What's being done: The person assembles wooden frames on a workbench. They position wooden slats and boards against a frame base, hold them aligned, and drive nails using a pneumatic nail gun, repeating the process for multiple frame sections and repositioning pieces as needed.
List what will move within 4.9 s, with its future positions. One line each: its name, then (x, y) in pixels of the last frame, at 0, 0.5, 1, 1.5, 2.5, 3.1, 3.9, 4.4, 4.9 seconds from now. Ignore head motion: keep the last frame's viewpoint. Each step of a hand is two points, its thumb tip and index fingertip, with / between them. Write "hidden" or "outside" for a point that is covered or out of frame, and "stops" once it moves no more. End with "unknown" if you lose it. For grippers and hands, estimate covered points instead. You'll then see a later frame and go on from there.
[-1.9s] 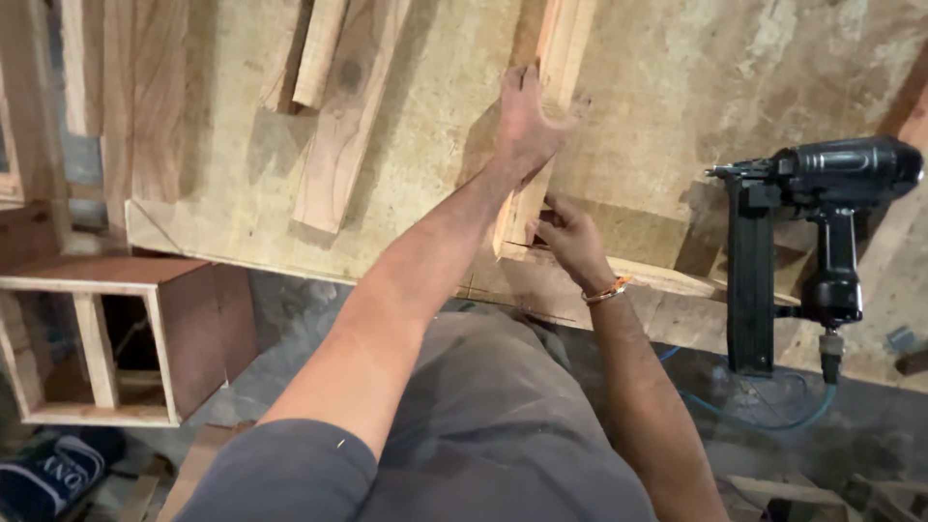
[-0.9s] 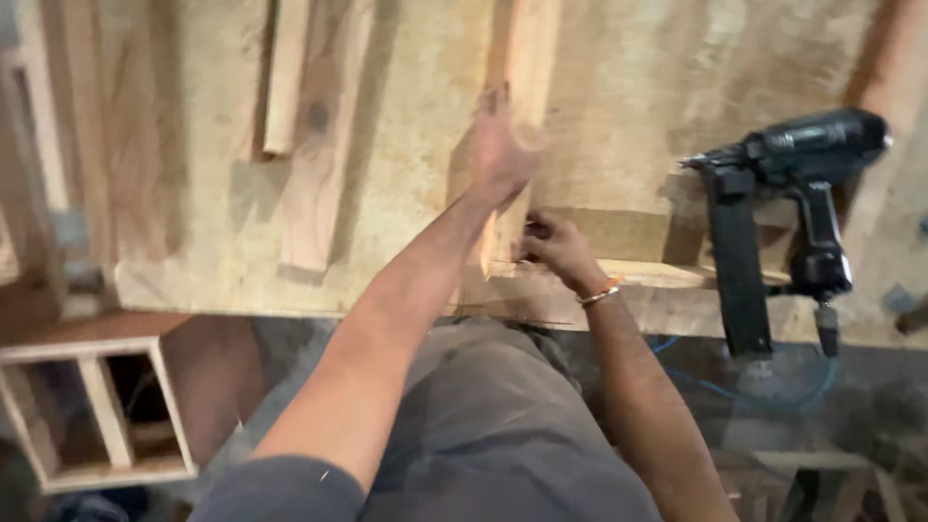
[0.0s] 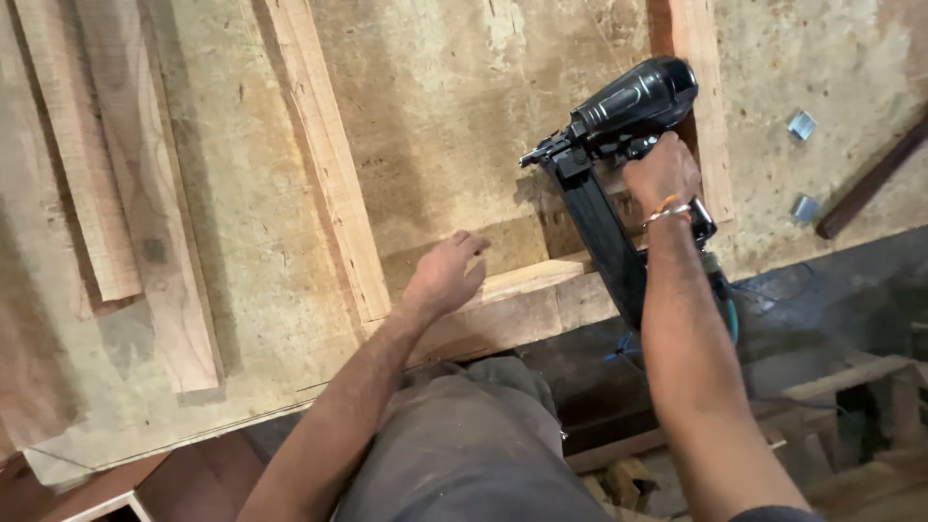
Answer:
black pneumatic nail gun: (616, 160) (635, 186) (697, 296) (626, 319) (457, 462) (389, 444) (384, 436) (383, 431) (382, 427)
U-shaped wooden frame: (326, 145) (326, 145) (326, 145) (326, 145) (326, 145) (353, 245) (359, 239) (359, 227) (357, 212)
left hand: (480, 263)/(484, 246) (548, 233)/(548, 181) (518, 295)/(529, 244) (505, 308)/(509, 258) (372, 338)/(426, 297) (364, 339)/(424, 320) (369, 335)/(430, 321) (365, 339)/(437, 319) (366, 335)/(432, 310)
right hand: (634, 159)/(657, 144) (621, 217)/(623, 202) (665, 298)/(632, 254) (618, 310)/(588, 266) (452, 478)/(448, 444) (390, 468)/(382, 437) (385, 459)/(375, 429) (383, 451)/(374, 420) (380, 451)/(372, 419)

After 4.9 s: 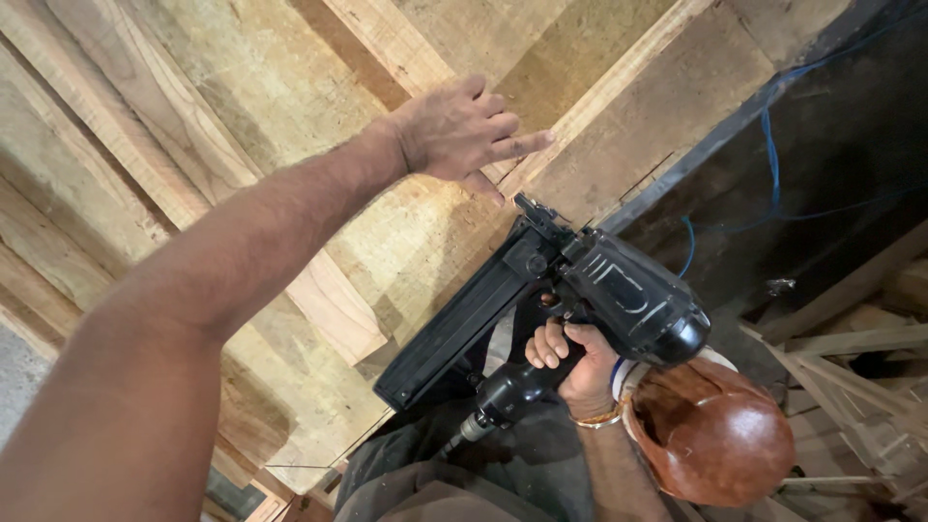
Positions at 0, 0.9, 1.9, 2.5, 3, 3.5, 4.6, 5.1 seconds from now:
black pneumatic nail gun: (563, 290) (572, 281) (573, 278) (700, 373) (674, 349) (673, 338) (677, 341) (680, 339)
U-shaped wooden frame: (399, 46) (372, 23) (350, 2) (393, 55) (456, 96) (454, 104) stops
left hand: (490, 209)/(550, 135) (474, 218)/(542, 99) (486, 102)/(456, 104) (550, 225)/(556, 165) (540, 207)/(558, 158) (538, 200)/(556, 157) (542, 213)/(547, 157) (543, 219)/(551, 156)
right hand: (573, 329)/(546, 302) (587, 325)/(560, 304) (585, 320)/(560, 304) (676, 402)/(656, 366) (652, 364)/(629, 353) (647, 349)/(618, 328) (658, 362)/(628, 347) (662, 362)/(634, 348)

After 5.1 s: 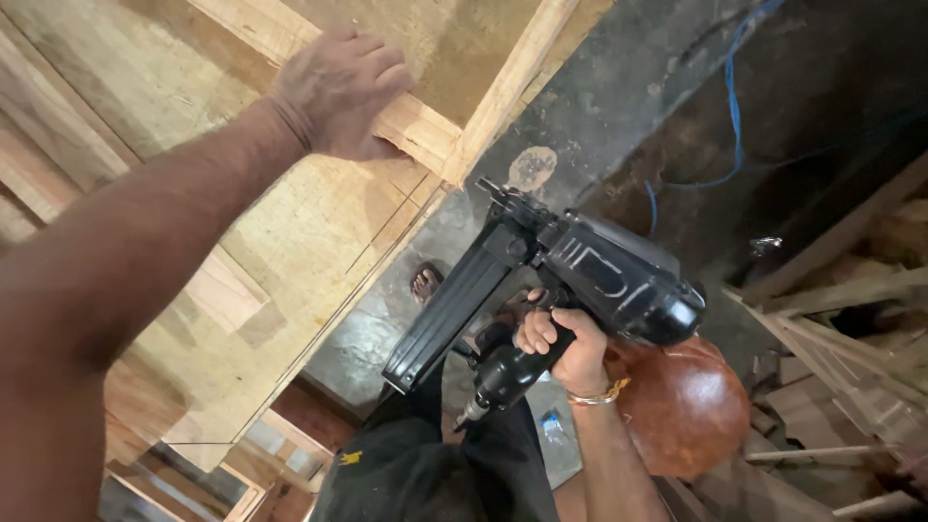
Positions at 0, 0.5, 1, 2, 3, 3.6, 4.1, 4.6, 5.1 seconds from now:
black pneumatic nail gun: (551, 276) (557, 263) (556, 290) outside outside outside stops
U-shaped wooden frame: (264, 26) (271, 34) outside outside outside outside hidden hidden outside
left hand: (406, 157)/(397, 82) (406, 165)/(390, 85) (407, 149)/(389, 87) (409, 133)/(412, 115) (521, 29)/(547, 76) (118, 247)/(120, 330) unknown
right hand: (563, 311)/(535, 298) (556, 301)/(530, 292) (571, 326)/(545, 312) outside outside outside unknown

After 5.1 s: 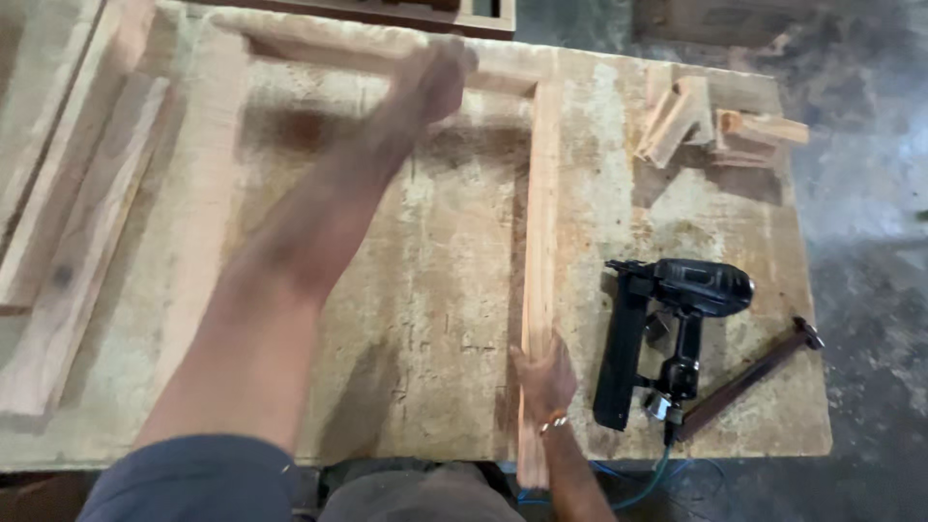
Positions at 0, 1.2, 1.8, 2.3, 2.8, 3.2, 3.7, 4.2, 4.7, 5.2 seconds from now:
U-shaped wooden frame: (541, 254) (537, 209) (525, 229) (519, 230) (540, 308) stops
flat wooden board with a dark knot: (90, 232) (90, 232) (90, 232) (90, 232) (97, 231) (102, 273) (22, 248) (146, 282) (312, 350) (397, 436)
left hand: (452, 83)/(458, 73) (234, 362)/(201, 359) (221, 367)/(203, 366) (221, 364)/(179, 357) (87, 379)/(34, 363) (13, 403)/(102, 376) outside (107, 392)/(146, 358) (106, 462)/(177, 397) (226, 471)/(274, 438)
right hand: (513, 350)/(555, 330) (529, 351)/(563, 349) (519, 364)/(547, 362) (524, 365)/(564, 352) (361, 388)/(373, 359) (275, 393)/(289, 369) (282, 399)/(290, 376) (293, 393)/(299, 375) (372, 368)/(390, 342) (420, 425)/(458, 420)

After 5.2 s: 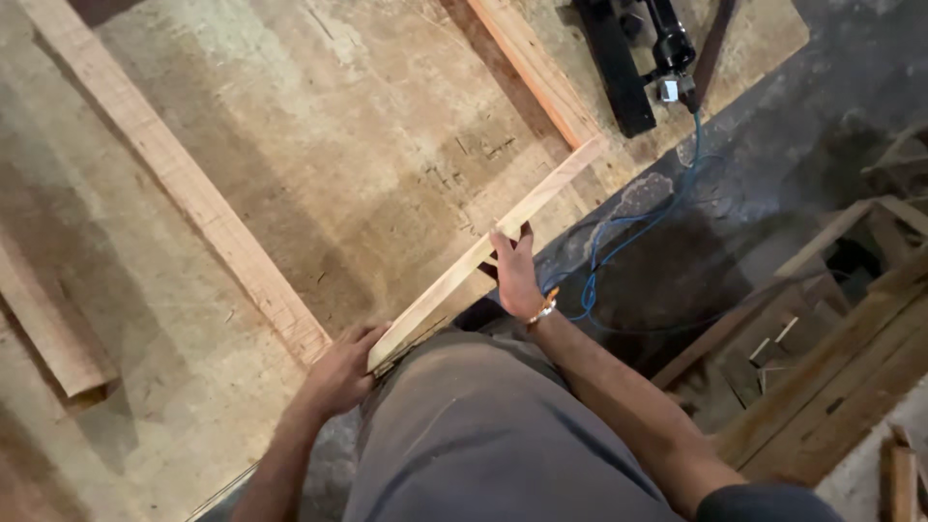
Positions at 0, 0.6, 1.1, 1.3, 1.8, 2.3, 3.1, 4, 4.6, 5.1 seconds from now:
flat wooden board with a dark knot: (483, 254) (481, 239) (472, 246) (470, 247) (472, 244) (472, 240) (485, 228) (487, 227) (484, 231) (472, 239)
left hand: (377, 368)/(392, 323) (376, 338)/(388, 302) (392, 327)/(374, 299) (400, 318)/(382, 296) (520, 206)/(512, 197) (586, 139)/(548, 121) (573, 162)/(531, 131) (575, 167)/(519, 140) (571, 169)/(519, 135) (569, 174)/(519, 142)
right hand: (495, 228)/(519, 211) (501, 217)/(501, 208) (589, 130)/(586, 135) (586, 131)/(584, 137) (586, 129)/(585, 133) (580, 143)/(579, 143) (583, 165)/(579, 155) (582, 167)/(577, 154) (582, 171)/(582, 161) (647, 51)/(655, 48)

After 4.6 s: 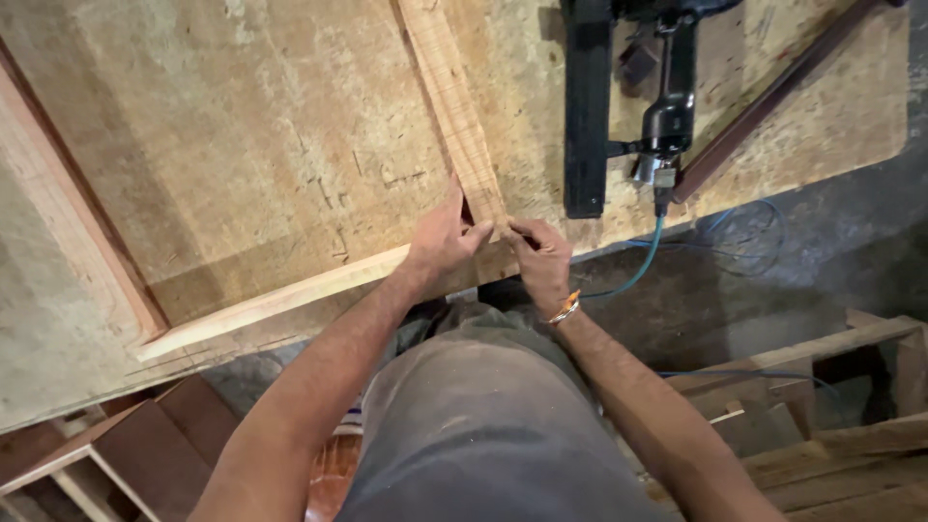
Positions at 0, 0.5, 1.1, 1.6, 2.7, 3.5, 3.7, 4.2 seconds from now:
black pneumatic nail gun: (631, 73) (631, 73) (669, 56) (669, 346) (472, 313) (476, 323) (459, 345) (466, 370)
U-shaped wooden frame: (452, 94) (452, 94) (452, 94) (452, 94) (445, 99) (441, 93) (452, 126) (454, 103)
flat wooden board with a dark knot: (326, 286) (313, 288) (316, 288) (341, 283) (361, 298) (373, 296) (389, 322) (381, 316)
left hand: (492, 225)/(452, 161) (491, 227)/(451, 167) (492, 223)/(455, 165) (494, 212)/(471, 163) (474, 211)/(463, 164) (470, 206)/(462, 165) (469, 255)/(461, 214) (452, 220)/(492, 209)
right hand: (505, 231)/(509, 219) (638, 117)/(653, 115) (663, 80)/(675, 74) (644, 369)/(632, 348) (480, 337)/(470, 311) (484, 349)/(474, 327) (473, 373)/(463, 350) (474, 391)/(467, 369)

